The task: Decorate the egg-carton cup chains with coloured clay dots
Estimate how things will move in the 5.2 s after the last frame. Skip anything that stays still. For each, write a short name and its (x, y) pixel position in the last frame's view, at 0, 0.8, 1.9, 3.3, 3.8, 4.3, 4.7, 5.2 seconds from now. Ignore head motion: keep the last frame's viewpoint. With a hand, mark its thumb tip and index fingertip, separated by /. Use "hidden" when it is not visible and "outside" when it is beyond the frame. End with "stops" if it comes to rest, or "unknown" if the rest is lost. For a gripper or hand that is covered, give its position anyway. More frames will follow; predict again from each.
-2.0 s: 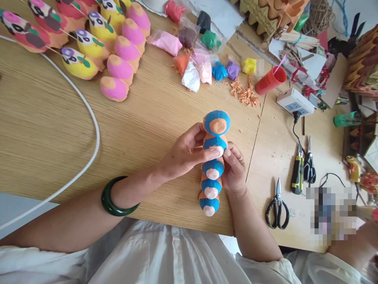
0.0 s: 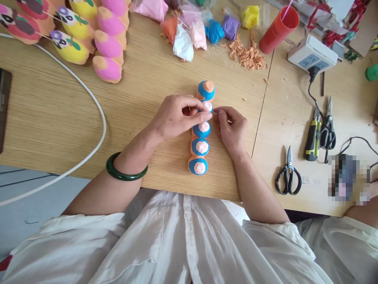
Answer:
bag of pale pink clay: (198, 34) (198, 34) (198, 34) (198, 34) (198, 36) (196, 35) (201, 26) (196, 83)
right hand: (216, 105)/(212, 114) (217, 108)/(211, 114) (220, 109)/(211, 114) (202, 45)/(198, 38) (212, 49)/(207, 41) (201, 60)/(191, 36) (209, 45)/(196, 28) (212, 95)/(199, 76)

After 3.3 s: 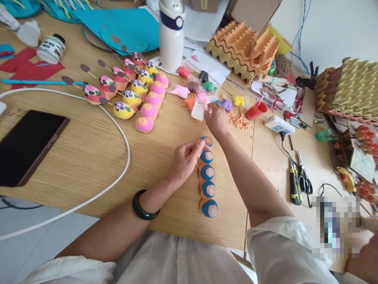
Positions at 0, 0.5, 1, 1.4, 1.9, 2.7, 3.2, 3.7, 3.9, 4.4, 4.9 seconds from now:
bag of pale pink clay: (211, 103) (207, 110) (205, 110) (211, 110) (212, 149) stops
left hand: (208, 139)/(209, 152) (207, 137)/(206, 149) (207, 138)/(206, 150) (204, 136)/(205, 146) (216, 146)/(212, 151) (219, 153)/(213, 155) (217, 152)/(209, 156) (220, 153)/(211, 158) (222, 157)/(213, 159) (217, 158)/(215, 164) (218, 160)/(218, 164)
right hand: (207, 112)/(205, 108) (214, 115)/(211, 110) (206, 119)/(200, 106) (213, 115)/(205, 105) (216, 148)/(208, 136) (214, 157)/(211, 153) (230, 149)/(220, 157) (236, 144)/(232, 146) (212, 159)/(213, 156) (218, 160)/(212, 159) (218, 163)/(211, 159)

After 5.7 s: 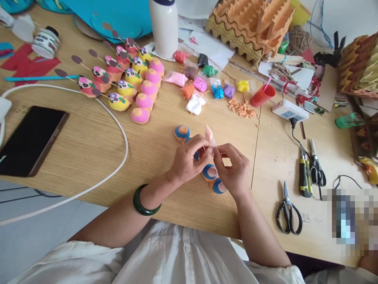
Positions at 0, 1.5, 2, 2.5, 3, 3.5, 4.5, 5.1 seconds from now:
bag of pale pink clay: (210, 138) (222, 148) (217, 150) (211, 148) (209, 148) (207, 151) (203, 155) (205, 153)
left hand: (212, 148)/(210, 154) (226, 163)/(225, 130) (222, 159)/(219, 135) (212, 152)/(218, 135) (209, 149)/(218, 135) (206, 148)/(217, 124) (213, 148)/(212, 119) (216, 151)/(218, 124)
right hand: (216, 149)/(213, 157) (225, 151)/(222, 155) (228, 148)/(229, 148) (218, 151)/(214, 142) (213, 152)/(209, 148) (206, 155)/(207, 151) (196, 168)/(197, 158) (201, 167)/(204, 152)

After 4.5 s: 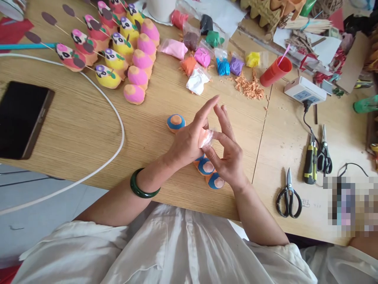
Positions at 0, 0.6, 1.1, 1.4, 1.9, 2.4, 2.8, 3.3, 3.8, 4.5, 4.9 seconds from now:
bag of pale pink clay: (205, 139) (207, 137) (208, 141) (210, 135) (212, 137) (210, 131) (213, 128) (216, 127) (215, 133) (219, 125) (211, 112)
left hand: (216, 132)/(217, 97) (220, 134)/(224, 101) (218, 138)/(223, 110) (212, 134)/(221, 104) (208, 136)/(222, 110) (200, 133)/(217, 109) (222, 138)/(220, 104) (220, 136)/(218, 125) (219, 138)/(223, 127) (216, 121)/(215, 106) (217, 115)/(208, 112)
right hand: (197, 152)/(199, 141) (202, 151)/(207, 136) (200, 151)/(201, 144) (212, 142)/(209, 137) (215, 143)/(208, 139) (230, 133)/(225, 135) (247, 117)/(233, 127) (246, 121)/(235, 127) (223, 128)/(227, 134) (234, 120)/(232, 131) (253, 114)/(235, 112)

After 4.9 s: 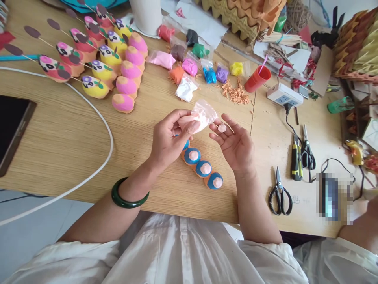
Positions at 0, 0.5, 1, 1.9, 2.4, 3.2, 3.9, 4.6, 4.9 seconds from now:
blue egg-carton cup chain: (192, 156) (192, 156) (192, 156) (192, 156) (192, 156) (200, 156) (206, 154) stops
bag of pale pink clay: (199, 118) (208, 134) (206, 136) (210, 83) (199, 78) stops
small piece of pale pink clay: (222, 128) hidden hidden hidden hidden (221, 134) (224, 136) (220, 130) (221, 136)
left hand: (204, 121)/(197, 118) (215, 136)/(210, 132) (209, 136)/(208, 133) (164, 96)/(168, 91) (168, 100)/(172, 97) (203, 104)/(209, 107) (219, 141)/(230, 127) (220, 132)/(224, 133) (222, 134)/(222, 141)
right hand: (238, 118)/(222, 116) (219, 128)/(214, 134) (219, 128)/(218, 133) (217, 76)/(222, 91) (213, 89)/(215, 87) (218, 133)/(218, 130) (226, 134)/(223, 120) (228, 135)/(227, 123) (218, 138)/(218, 132)

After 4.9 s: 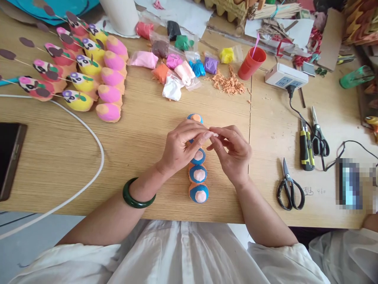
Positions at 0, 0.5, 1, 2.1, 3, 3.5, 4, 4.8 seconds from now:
small piece of pale pink clay: (212, 134) (213, 134) (212, 134) (207, 130) (211, 134) (211, 133) (210, 135) (211, 125)
left hand: (211, 132)/(214, 139) (214, 137)/(217, 132) (215, 136)/(214, 131) (207, 131)/(213, 127) (210, 133)/(214, 132) (212, 134)/(214, 133) (213, 136)/(211, 133) (203, 124)/(203, 121)
right hand: (209, 136)/(208, 130) (216, 127)/(212, 143) (217, 126)/(212, 143) (236, 126)/(227, 116) (212, 132)/(209, 137) (213, 131)/(211, 141) (212, 131)/(211, 139) (221, 123)/(219, 124)

